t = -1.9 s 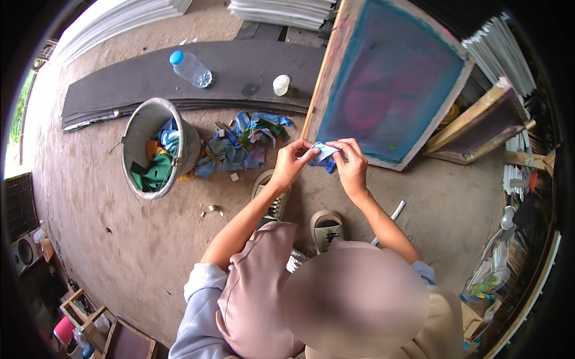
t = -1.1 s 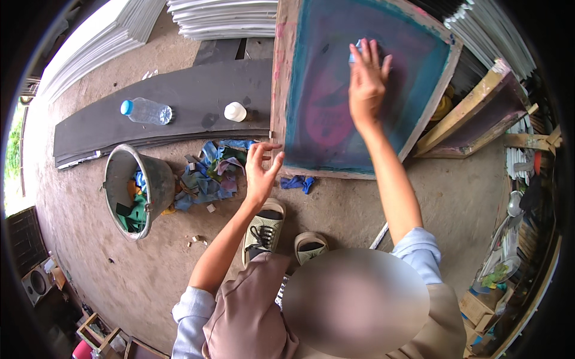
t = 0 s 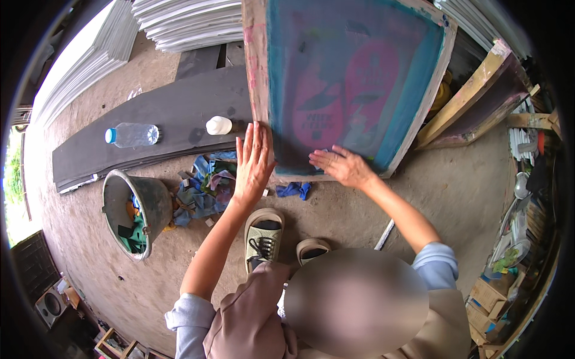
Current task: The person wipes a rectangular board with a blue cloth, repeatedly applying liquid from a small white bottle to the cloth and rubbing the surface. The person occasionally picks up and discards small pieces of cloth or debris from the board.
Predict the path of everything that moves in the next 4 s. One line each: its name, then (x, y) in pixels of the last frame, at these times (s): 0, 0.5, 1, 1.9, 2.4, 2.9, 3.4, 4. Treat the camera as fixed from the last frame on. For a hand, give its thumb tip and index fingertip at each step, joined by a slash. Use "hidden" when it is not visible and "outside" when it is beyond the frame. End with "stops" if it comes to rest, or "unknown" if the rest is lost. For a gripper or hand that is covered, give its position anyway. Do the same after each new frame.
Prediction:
light blue cloth scrap: (319, 162) (321, 152) (328, 148) (318, 36) (315, 2) (362, 73) (353, 97) (303, 54)
left hand: (273, 164)/(265, 128) (267, 167)/(260, 129) (268, 169)/(259, 130) (270, 172)/(260, 131) stops
right hand: (324, 162)/(310, 151) (318, 162)/(318, 141) (319, 161)/(325, 139) (309, 67)/(310, 41) (314, 31)/(316, 2) (347, 100)/(356, 74) (345, 116)/(350, 92) (315, 75)/(301, 54)

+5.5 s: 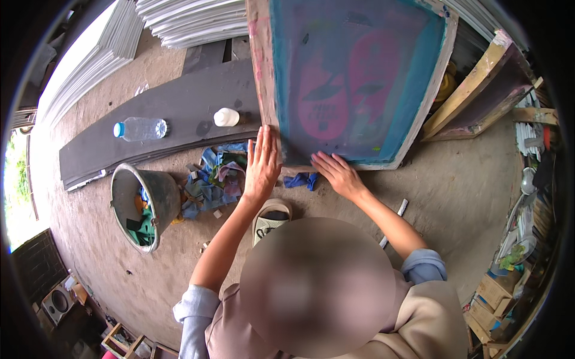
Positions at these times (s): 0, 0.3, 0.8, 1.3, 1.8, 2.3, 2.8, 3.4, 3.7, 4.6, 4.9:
light blue cloth scrap: hidden (364, 115) (339, 155) (229, 253) (279, 178) (284, 190) stops
dark blue cloth scrap: (311, 180) (311, 180) (311, 180) (311, 180) (311, 180) (314, 179) (274, 184) (275, 146) (266, 131) (274, 153) (275, 153)
small white bottle: (226, 118) (226, 118) (226, 118) (226, 118) (226, 118) (226, 118) (226, 118) (226, 118) (228, 118) (265, 160) (265, 158)
left hand: (280, 168)/(274, 134) (280, 192)/(275, 161) (287, 185)/(287, 160) (213, 269)/(188, 230) (269, 182)/(261, 172) (282, 194)/(279, 182) (277, 179)/(278, 175) (245, 146)/(223, 134) (245, 119)/(225, 104) (258, 167)/(261, 145) (259, 165)/(263, 144)
right hand: (328, 168)/(314, 156) (366, 131)/(356, 115) (340, 151)/(335, 144) (230, 244)/(214, 224) (305, 148)/(302, 147) (315, 182)/(321, 181) (292, 177)/(292, 175) (287, 145)/(285, 141) (278, 125)/(280, 119) (290, 153)/(284, 147) (290, 151)/(285, 146)

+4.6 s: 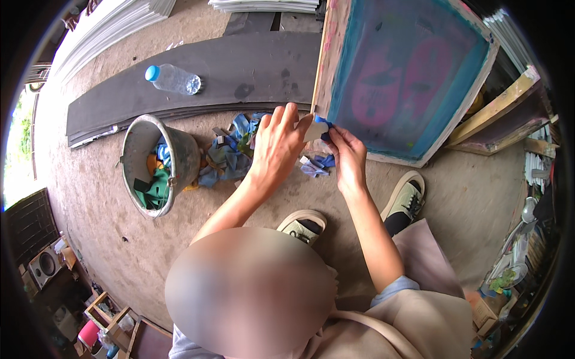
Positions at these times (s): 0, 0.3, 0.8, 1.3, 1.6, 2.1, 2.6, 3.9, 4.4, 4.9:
dark blue cloth scrap: (323, 126) (325, 125) (348, 117) (415, 96) (397, 99) (394, 102) (390, 105) (376, 129) (380, 133) (369, 122)
small white bottle: (314, 130) (313, 128) (279, 86) stops
left hand: (301, 138)/(310, 116) (301, 136)/(311, 115) (294, 90)/(286, 75) (290, 99)/(259, 75) (276, 113)/(244, 93) (302, 127)/(283, 102) (303, 131)/(289, 106) (325, 127)/(318, 101) stops
right hand: (333, 130)/(327, 123) (334, 128)/(328, 123) (360, 119)/(356, 115) (408, 96)/(413, 93) (374, 129)/(375, 109) (385, 131)/(379, 115) (387, 115)/(389, 107) (387, 129)/(383, 129) (387, 133)/(384, 132) (377, 122)/(375, 121)

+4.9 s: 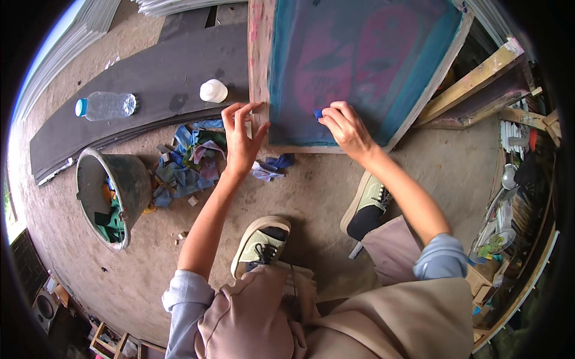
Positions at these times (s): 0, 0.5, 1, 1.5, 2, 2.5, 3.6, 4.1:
dark blue cloth scrap: (319, 114) (313, 94) (298, 102) (343, 71) (321, 100) (304, 112) (291, 123) (296, 121)
right hand: (330, 112)/(328, 111) (311, 104)/(314, 106) (300, 108)/(300, 109) (330, 89)/(332, 89) (331, 107)/(331, 108) (310, 122)/(309, 123) (299, 122)/(301, 124) (307, 120)/(308, 124)

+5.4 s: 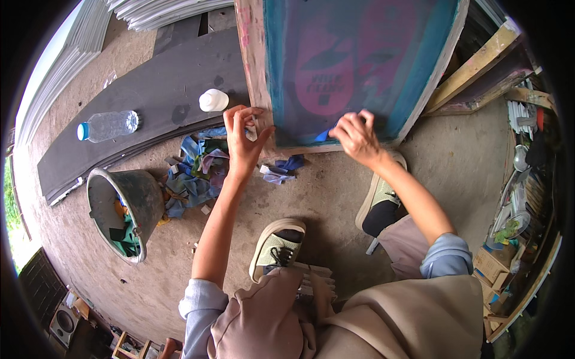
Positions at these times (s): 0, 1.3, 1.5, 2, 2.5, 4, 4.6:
light blue cloth scrap: (276, 176) (276, 176) (269, 177) (372, 82) (324, 85) (362, 38) (351, 121)
dark blue cloth scrap: (324, 136) (306, 156) (282, 168) (288, 164) stops
left hand: (270, 130)/(257, 110) (267, 135)/(257, 108) (261, 145)/(249, 119) (259, 141)/(252, 119) (257, 137)/(248, 116) (267, 136)/(243, 111) (268, 132)/(245, 108)
right hand: (334, 124)/(338, 126) (312, 164)/(308, 160) (286, 172)/(285, 164) (380, 90)/(382, 80) (315, 120)/(302, 100) (341, 69)/(344, 42) (333, 136)/(337, 115)

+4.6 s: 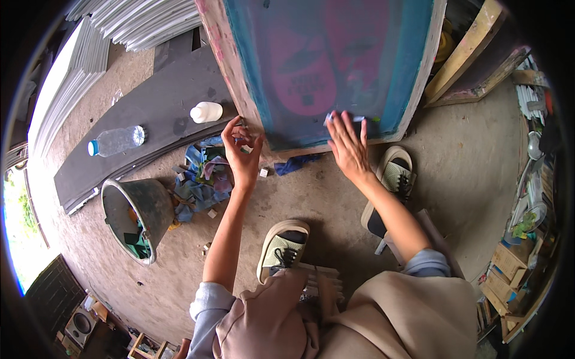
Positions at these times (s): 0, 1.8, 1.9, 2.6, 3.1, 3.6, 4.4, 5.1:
light blue cloth scrap: (341, 118) outside outside (348, 133) (311, 181) (379, 29) (352, 24) hidden
left hand: (262, 137)/(237, 117) (265, 140)/(239, 117) (266, 138)/(241, 114) (280, 133)/(257, 106) (279, 161)/(263, 135) (279, 162)/(263, 137) unknown
right hand: (329, 136)/(328, 114) (363, 5)/outside (361, 2)/outside (343, 133)/(346, 125) (312, 177)/(315, 170) (365, 42)/(385, 21) (358, 26)/(351, 19) outside

